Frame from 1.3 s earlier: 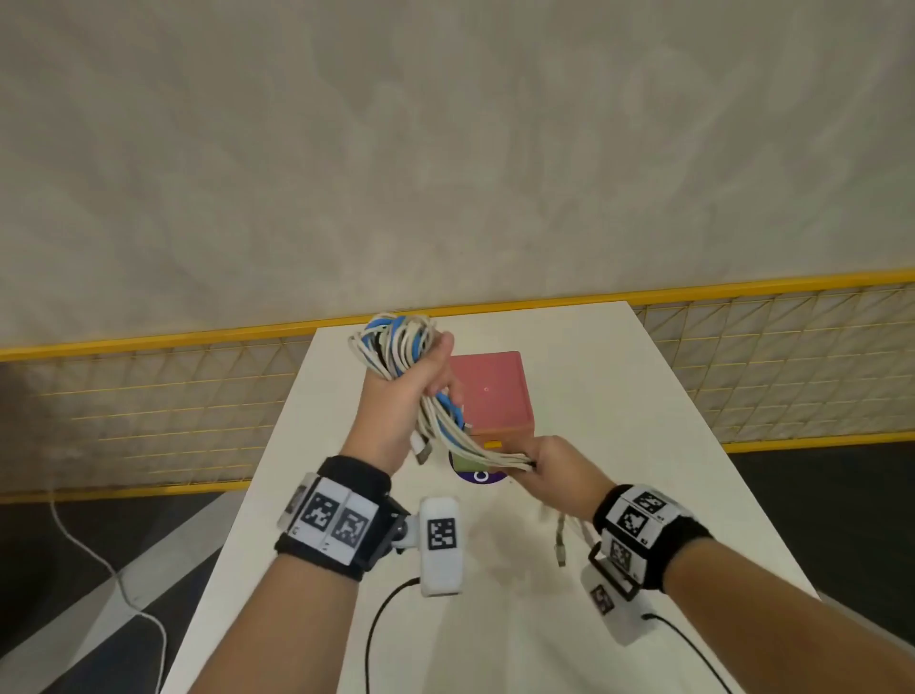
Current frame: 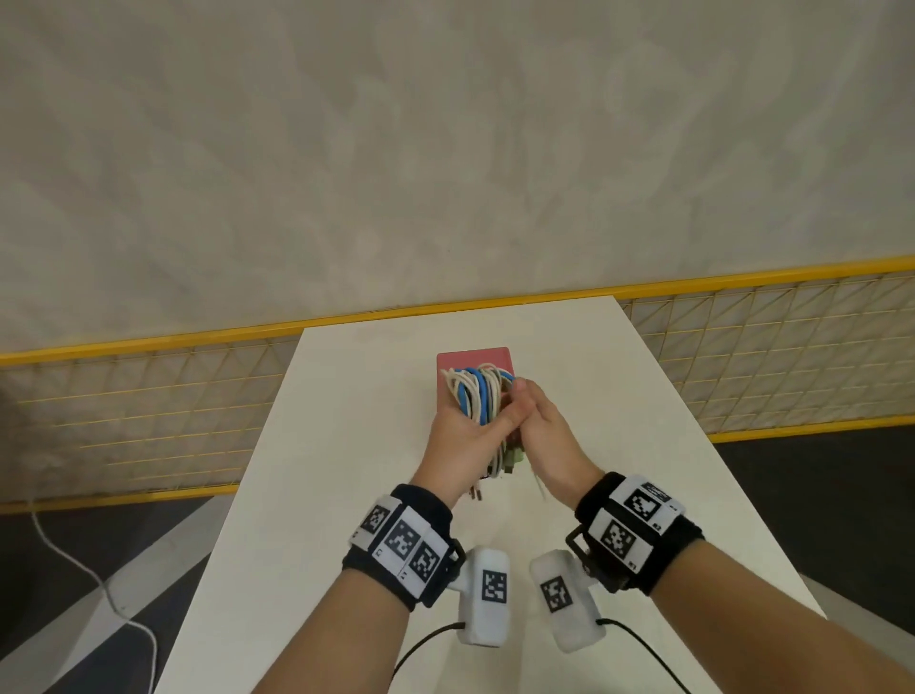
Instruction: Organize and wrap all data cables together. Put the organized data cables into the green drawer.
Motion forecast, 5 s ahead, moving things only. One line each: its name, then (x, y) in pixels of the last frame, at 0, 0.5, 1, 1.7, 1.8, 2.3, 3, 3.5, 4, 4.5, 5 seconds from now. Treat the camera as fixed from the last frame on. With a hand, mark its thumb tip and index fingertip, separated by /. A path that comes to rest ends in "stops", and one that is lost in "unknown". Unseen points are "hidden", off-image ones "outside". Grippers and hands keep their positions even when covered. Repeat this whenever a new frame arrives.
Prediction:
bundle of white and blue data cables: (479, 405) (464, 402) (444, 377) (436, 414) (435, 419) (450, 450) (447, 458) (497, 456) (496, 460) (493, 457) (489, 464)
green drawer: (512, 456) (512, 456) (512, 456) (512, 456) (512, 456) (512, 456) (484, 475) stops
left hand: (527, 398)/(487, 376) (505, 397)/(492, 385) (479, 358)/(458, 351) (464, 412)/(454, 406) (462, 424)/(445, 412) (446, 486)/(449, 403) (446, 496)/(447, 406) (493, 477)/(485, 443) (497, 473)/(490, 477) (490, 473)/(467, 464) (499, 499)/(474, 473)
right hand: (513, 380)/(485, 390) (505, 391)/(486, 388) (484, 440)/(481, 426) (492, 436)/(474, 422) (514, 430)/(492, 415) (511, 473)/(532, 444) (503, 504)/(522, 488) (527, 495)/(522, 479) (513, 505)/(504, 449) (507, 509)/(495, 450) (514, 501)/(491, 458)

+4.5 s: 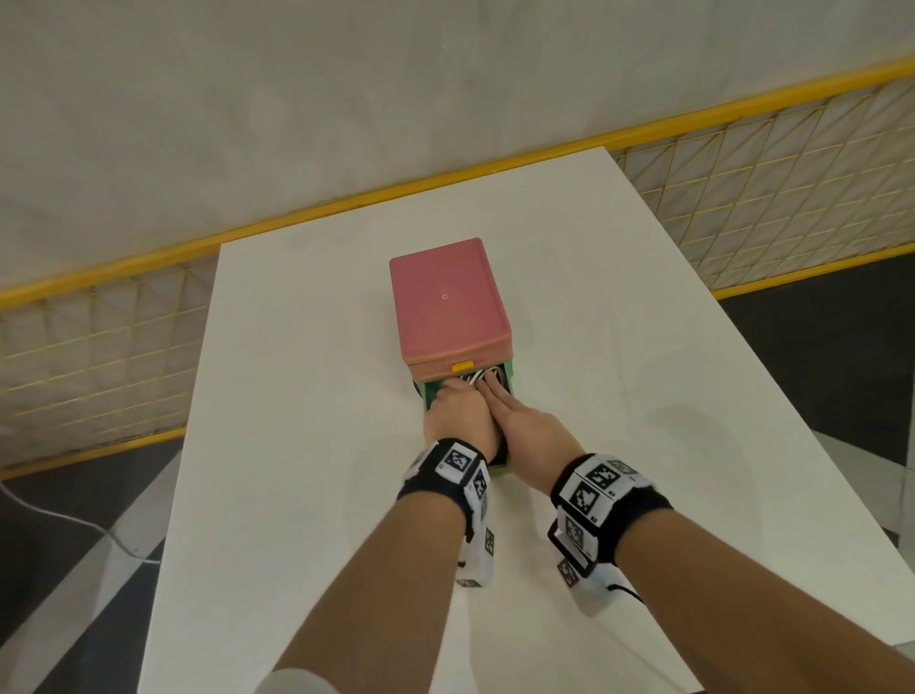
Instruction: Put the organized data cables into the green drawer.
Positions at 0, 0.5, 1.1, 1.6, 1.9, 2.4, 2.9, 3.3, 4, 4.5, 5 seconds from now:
bundle of white and blue data cables: (478, 382) (473, 390) (479, 390) (470, 393) (467, 408) (466, 406) (464, 404) (460, 397) (453, 392) (465, 385) hidden
green drawer: (467, 412) (467, 412) (467, 412) (467, 412) (467, 412) (467, 412) (467, 412) (466, 416) (468, 403) (473, 394) (474, 382)
left hand: (476, 400)/(447, 392) (490, 428)/(457, 400) (498, 433)/(447, 377) (488, 432)/(480, 404) (396, 392)/(412, 364) (463, 390)/(399, 356) (430, 395)/(374, 341) (417, 374)/(439, 327) (424, 389)/(444, 329) (436, 392)/(445, 328) (432, 395)/(444, 330)
right hand: (501, 440)/(479, 375) (508, 431)/(475, 384) (520, 442)/(486, 398) (494, 450)/(476, 402) (514, 475)/(491, 429) (495, 444)/(467, 385) (500, 431)/(461, 380) (485, 421)/(466, 386) (476, 401)/(456, 367) (495, 431)/(471, 401) (471, 391)/(531, 312)

